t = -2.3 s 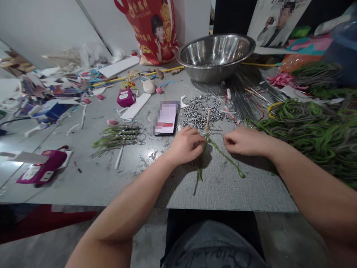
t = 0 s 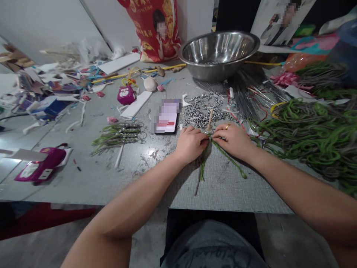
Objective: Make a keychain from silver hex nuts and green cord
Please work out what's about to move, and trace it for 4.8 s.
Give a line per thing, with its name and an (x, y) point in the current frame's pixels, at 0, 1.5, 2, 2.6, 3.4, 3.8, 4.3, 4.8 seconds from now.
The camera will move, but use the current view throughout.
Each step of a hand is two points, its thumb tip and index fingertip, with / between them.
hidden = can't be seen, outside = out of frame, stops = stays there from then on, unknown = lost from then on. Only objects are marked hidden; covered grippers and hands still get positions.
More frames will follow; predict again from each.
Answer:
left hand: (207, 140)/(207, 140) (189, 140)/(190, 142) (183, 143)/(179, 146) (204, 139)/(198, 142) (195, 139)/(190, 136) (188, 132)/(191, 131) (189, 142)/(192, 145) (186, 149)/(200, 149)
right hand: (213, 138)/(211, 140) (211, 141)/(208, 139) (212, 141)/(207, 136) (212, 153)/(207, 155) (214, 161)/(211, 167) (216, 169)/(214, 176) (216, 171)/(215, 180) (227, 139)/(225, 143)

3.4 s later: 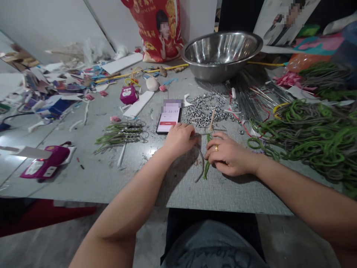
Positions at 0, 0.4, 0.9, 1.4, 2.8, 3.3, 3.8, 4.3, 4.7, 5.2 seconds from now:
left hand: (197, 139)/(192, 136) (189, 132)/(193, 131) (190, 142)/(193, 145) (188, 149)/(201, 149) (197, 134)/(199, 136) (212, 142)/(215, 140) (207, 138)/(208, 141) (207, 142)/(208, 146) (208, 139)/(209, 142) (209, 140)/(210, 142)
right hand: (215, 161)/(213, 167) (217, 169)/(215, 176) (217, 171)/(216, 180) (229, 139)/(227, 143) (213, 136)/(213, 141) (212, 137)/(217, 146) (215, 143)/(209, 141) (212, 144)/(211, 141) (212, 141)/(211, 140) (214, 138)/(215, 142)

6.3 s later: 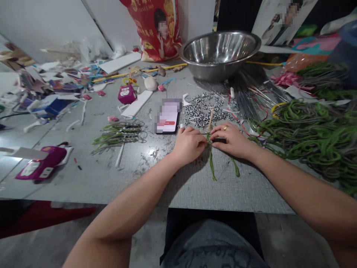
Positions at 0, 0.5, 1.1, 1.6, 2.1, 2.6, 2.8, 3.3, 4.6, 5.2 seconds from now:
left hand: (204, 142)/(205, 145) (205, 143)/(206, 144) (206, 142)/(207, 145) (209, 145)/(209, 143) (208, 146)/(207, 137) (198, 145)/(199, 146) (197, 144)/(197, 147) (188, 141)/(187, 145) (205, 145)/(211, 139) (204, 146)/(210, 143)
right hand: (212, 144)/(210, 142) (212, 141)/(211, 141) (213, 142)/(212, 144) (217, 142)/(216, 144) (223, 134)/(224, 136) (222, 137)/(223, 139) (223, 136)/(224, 139) (233, 131)/(233, 134) (214, 143)/(210, 141) (214, 141)/(213, 140)

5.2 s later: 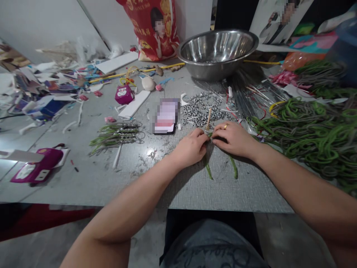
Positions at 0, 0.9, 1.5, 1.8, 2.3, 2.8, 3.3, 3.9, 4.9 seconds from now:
left hand: (202, 146)/(208, 143) (211, 148)/(210, 140) (208, 147)/(211, 140) (211, 147)/(212, 142) (215, 146)/(211, 141) (211, 148)/(211, 145) (210, 147)/(211, 144) (210, 143)/(209, 144) (212, 145)/(210, 142)
right hand: (212, 141)/(211, 140) (236, 151)/(225, 154) (223, 154)/(224, 154) (218, 160)/(218, 163) (215, 135)/(214, 137) (213, 140)/(206, 142) (215, 144)/(213, 145) (211, 140)/(210, 140) (221, 176)/(208, 127)

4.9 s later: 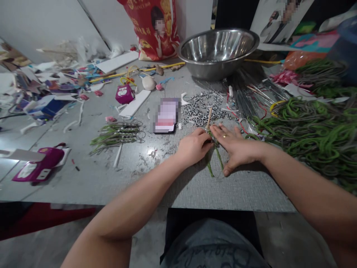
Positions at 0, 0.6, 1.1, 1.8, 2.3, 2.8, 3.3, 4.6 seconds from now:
left hand: (213, 144)/(210, 141) (219, 151)/(208, 141) (203, 139)/(205, 138) (206, 141)/(213, 139) (210, 140)/(213, 133) (208, 138)/(207, 139) (206, 137)/(207, 138) (207, 142)/(209, 148)
right hand: (221, 175)/(209, 126) (213, 146)/(214, 125) (212, 141)/(215, 140) (215, 150)/(215, 153) (213, 138)/(214, 140) (210, 141)/(211, 138) (213, 145)/(215, 146) (216, 144)/(214, 144)

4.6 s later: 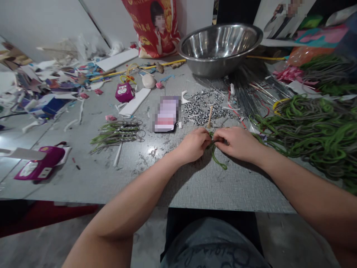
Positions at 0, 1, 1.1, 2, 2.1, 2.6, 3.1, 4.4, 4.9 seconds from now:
left hand: (207, 141)/(209, 147) (211, 142)/(213, 145) (211, 142)/(213, 146) (207, 144)/(212, 144) (204, 144)/(212, 142) (212, 149)/(210, 130) (214, 150)/(204, 127) (211, 140)/(208, 122) (214, 146)/(209, 126)
right hand: (216, 143)/(215, 143) (218, 143)/(216, 143) (219, 142)/(215, 141) (219, 153)/(215, 155) (219, 157)/(215, 159) (222, 182)/(227, 186) (211, 148)/(210, 129) (216, 138)/(212, 126) (218, 133)/(217, 119)

